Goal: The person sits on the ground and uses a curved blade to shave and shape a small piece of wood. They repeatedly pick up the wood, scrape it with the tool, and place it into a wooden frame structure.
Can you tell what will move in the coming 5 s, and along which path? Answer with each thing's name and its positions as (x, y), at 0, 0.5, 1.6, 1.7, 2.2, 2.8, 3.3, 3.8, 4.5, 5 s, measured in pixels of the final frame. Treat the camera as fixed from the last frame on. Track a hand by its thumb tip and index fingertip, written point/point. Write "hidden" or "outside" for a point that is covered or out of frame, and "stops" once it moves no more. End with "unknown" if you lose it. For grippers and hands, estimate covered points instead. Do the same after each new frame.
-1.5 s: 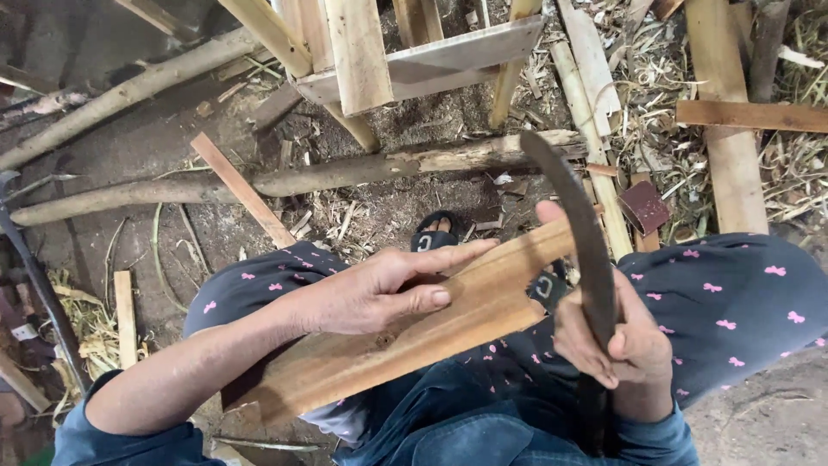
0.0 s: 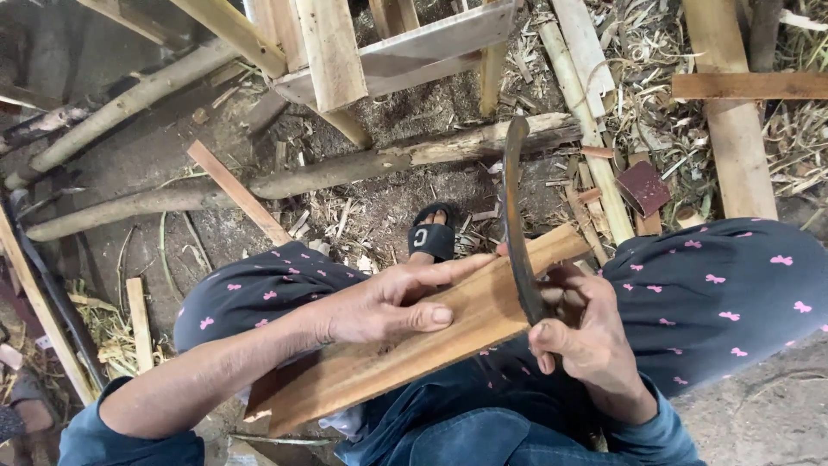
notched wooden plank: (417, 334) (413, 328) (410, 280) (413, 269) (423, 252) (425, 305) (432, 315) (427, 318) (425, 316) (450, 276)
curved billhook blade: (527, 285) (519, 295) (603, 259) (586, 258) (603, 267) (552, 290) (535, 304) (529, 302) (528, 298) (635, 278)
left hand: (448, 315)/(491, 263) (443, 310)/(480, 256) (445, 259)/(468, 199) (446, 250)/(465, 186) (467, 220)/(481, 158) (455, 283)/(489, 238) (449, 296)/(488, 255) (448, 298)/(486, 256) (452, 291)/(489, 251) (466, 267)/(489, 227)
right hand: (529, 335)/(530, 294) (532, 338)/(510, 248) (614, 263)/(584, 207) (572, 261)/(595, 188) (604, 260)/(586, 220) (569, 340)/(537, 234) (546, 361)/(508, 260) (541, 344)/(512, 250) (535, 330)/(520, 267) (641, 309)/(593, 255)

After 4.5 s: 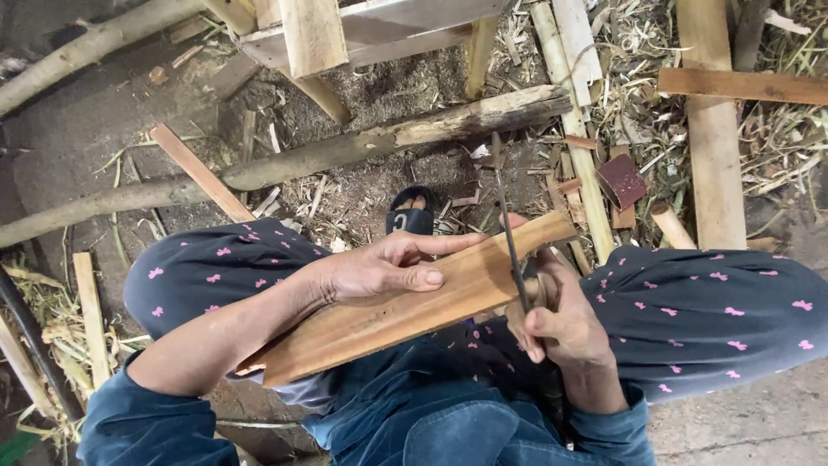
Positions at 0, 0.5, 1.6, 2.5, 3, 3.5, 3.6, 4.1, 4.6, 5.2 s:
notched wooden plank: (411, 303) (439, 263) (451, 164) (405, 213) (383, 103) (438, 103) (443, 110) (445, 117) (462, 146) (451, 305)
curved billhook blade: (521, 287) (630, 270) (566, 217) (580, 220) (793, 274) (555, 145) (541, 144) (534, 133) (664, 145) (699, 288)
left hand: (440, 279)/(480, 237) (456, 253)/(481, 213) (444, 143)/(445, 123) (422, 226)/(461, 220) (420, 134)/(421, 127) (463, 114)/(462, 103) (467, 118)/(467, 108) (451, 127)/(459, 113) (471, 142)/(477, 121) (439, 340)/(453, 328)
right hand: (528, 320)/(513, 255) (636, 302)/(589, 246) (547, 200)/(538, 192) (561, 198)/(563, 212) (764, 294)/(768, 310) (551, 153)/(552, 147) (535, 152)/(538, 150) (531, 141)/(527, 146) (687, 172)/(660, 177) (688, 330)/(676, 262)

